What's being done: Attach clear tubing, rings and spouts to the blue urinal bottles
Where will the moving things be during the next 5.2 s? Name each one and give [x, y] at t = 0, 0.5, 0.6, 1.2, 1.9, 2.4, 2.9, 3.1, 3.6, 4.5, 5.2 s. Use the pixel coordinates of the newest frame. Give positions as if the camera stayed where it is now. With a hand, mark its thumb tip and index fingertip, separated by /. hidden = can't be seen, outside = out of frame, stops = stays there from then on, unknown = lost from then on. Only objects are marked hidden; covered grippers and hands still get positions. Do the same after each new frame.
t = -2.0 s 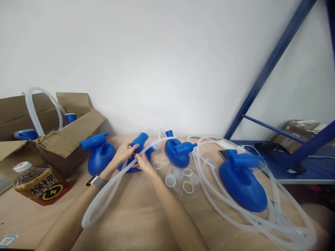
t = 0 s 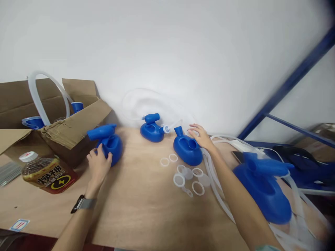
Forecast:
blue urinal bottle: [109, 148] [118, 169] [121, 180] [161, 205] [168, 196] [170, 201] [168, 197] [168, 196] [169, 197] [147, 191] [145, 185]
white plastic ring: [179, 180] [179, 180] [179, 180] [184, 186] [184, 207] [161, 207] [153, 167] [154, 167] [156, 165] [144, 152] [145, 150]
white plastic ring: [197, 172] [197, 172] [197, 172] [197, 172] [197, 172] [197, 172] [197, 172] [197, 172] [197, 172] [197, 172] [169, 166]
left hand: [111, 151]/[101, 144] [113, 164]/[106, 155] [114, 177]/[110, 164] [156, 209]/[155, 188] [176, 232]/[185, 218] [159, 218]/[157, 214] [154, 170]/[156, 156] [157, 175]/[159, 158] [161, 174]/[161, 157] [145, 178]/[150, 156] [139, 176]/[148, 156]
right hand: [188, 131]/[187, 132] [189, 186]/[185, 182] [184, 195]/[182, 186] [190, 194]/[184, 191] [192, 199]/[183, 191] [168, 193]/[161, 186] [167, 178]/[167, 160] [168, 179]/[167, 160] [168, 175]/[167, 158] [195, 173]/[195, 172] [167, 175]/[165, 157]

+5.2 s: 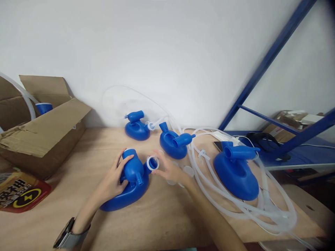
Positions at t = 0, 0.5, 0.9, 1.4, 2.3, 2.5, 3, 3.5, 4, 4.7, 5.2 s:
blue urinal bottle: [128, 185] [128, 184] [128, 182] [127, 179] [126, 185] [127, 185] [127, 196] [117, 203] [120, 198] [129, 204] [146, 206]
white plastic ring: [128, 150] [128, 150] [128, 150] [131, 149] [125, 150] [123, 149] [115, 163] [116, 162] [115, 162] hidden hidden
white plastic ring: [153, 163] [153, 164] [154, 164] [154, 164] [154, 165] [153, 160] [147, 157] [143, 158] [141, 156] [140, 154] hidden
translucent cap with strap: [172, 181] [172, 181] [172, 181] [172, 181] [172, 181] [172, 178] [179, 166] [117, 186] [102, 161] [117, 171] [128, 175]
left hand: [123, 177]/[131, 155] [123, 177]/[131, 155] [124, 177]/[131, 156] [124, 177]/[133, 157] [125, 176]/[130, 153] [127, 174]/[128, 152] [132, 180]/[114, 156] [118, 199]/[108, 168] [106, 166]/[108, 151] [118, 164]/[126, 152] [137, 191]/[146, 173]
right hand: [151, 172]/[149, 155] [152, 174]/[146, 159] [149, 144]/[139, 143] [142, 148]/[136, 140] [171, 180]/[170, 174] [177, 184]/[174, 182] [183, 172]/[180, 171] [117, 200]/[121, 196] [120, 183]/[126, 159] [132, 179]/[131, 160] [142, 176]/[140, 162]

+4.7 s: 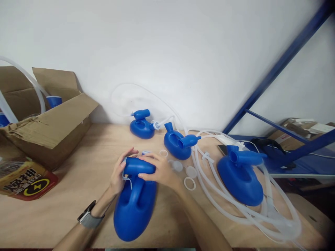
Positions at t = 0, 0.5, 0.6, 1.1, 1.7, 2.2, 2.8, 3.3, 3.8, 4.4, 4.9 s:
blue urinal bottle: [135, 201] [152, 204] [153, 204] [153, 205] [145, 207] [142, 207] [143, 205] [143, 205] [141, 207] [141, 204] [134, 191]
white plastic ring: [147, 153] hidden hidden hidden [145, 155] [146, 156] [148, 155] [149, 156] [150, 156] [150, 155] [156, 157]
translucent cap with strap: [125, 167] [135, 173] [137, 174] [136, 166] [134, 167] [130, 168] [129, 168] [131, 167] [131, 167] [130, 166] [128, 155]
left hand: [125, 161]/[132, 149] [143, 189]/[153, 172] [145, 190]/[154, 176] [137, 193]/[139, 187] [134, 184]/[135, 182] [134, 184]/[135, 183] [134, 186]/[135, 183] [133, 190]/[136, 180] [130, 187]/[136, 182] [132, 195]/[134, 180] [127, 184]/[130, 169]
right hand: [138, 177]/[138, 158] [148, 175]/[147, 161] [149, 174]/[145, 161] [148, 166]/[146, 155] [146, 170]/[147, 155] [142, 174]/[144, 158] [142, 172]/[145, 160] [143, 171]/[147, 160] [144, 171]/[147, 160] [143, 172]/[146, 159] [175, 175]/[173, 167]

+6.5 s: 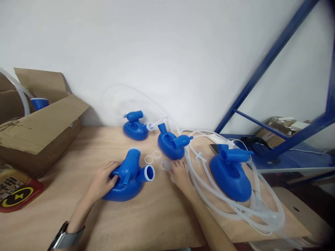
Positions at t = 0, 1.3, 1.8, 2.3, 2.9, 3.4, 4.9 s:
blue urinal bottle: [125, 181] [122, 182] [122, 183] [120, 193] [125, 186] [125, 183] [119, 176]
white plastic ring: [149, 173] [147, 169] [145, 168] hidden hidden [156, 167] [149, 163]
translucent cap with strap: [168, 165] [146, 169] [145, 168] [151, 166] [152, 168] [168, 167] [175, 171]
left hand: [117, 171]/[123, 164] [119, 175]/[124, 167] [118, 175]/[123, 166] [137, 150]/[138, 147] [137, 147]/[140, 150] [134, 147]/[136, 149] [112, 190]/[99, 172]
right hand: [168, 168]/[168, 160] [138, 178]/[138, 154] [135, 182]/[140, 156] [142, 180]/[141, 159] [151, 167]/[146, 165] [162, 160]/[160, 159] unknown

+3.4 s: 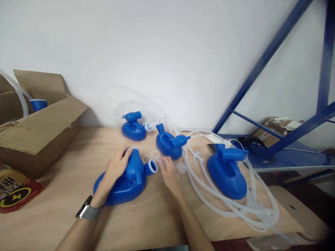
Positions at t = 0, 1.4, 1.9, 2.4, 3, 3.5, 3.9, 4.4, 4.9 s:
blue urinal bottle: [122, 183] [117, 175] [122, 176] [122, 175] [122, 175] [120, 176] [120, 176] [116, 179] [114, 180]
white plastic ring: [153, 166] [146, 162] [146, 162] [145, 162] [146, 166] [145, 165] [144, 164] hidden hidden
translucent cap with strap: hidden [128, 145] [128, 144] [129, 144] [130, 146] [129, 145] [131, 145] [129, 144] [121, 140]
translucent cap with strap: [165, 166] [172, 170] stops
clear tube with connector cap: [194, 174] hidden [181, 135] [171, 134] [164, 131] [166, 129] [165, 133] [166, 134] [165, 131]
left hand: [131, 147]/[133, 149] [109, 189]/[96, 172] [119, 172]/[119, 159] [119, 171]/[119, 161] [122, 170]/[121, 166] [121, 170]/[121, 167] [121, 167]/[122, 155] [134, 167]/[133, 153] [112, 162]/[118, 148]

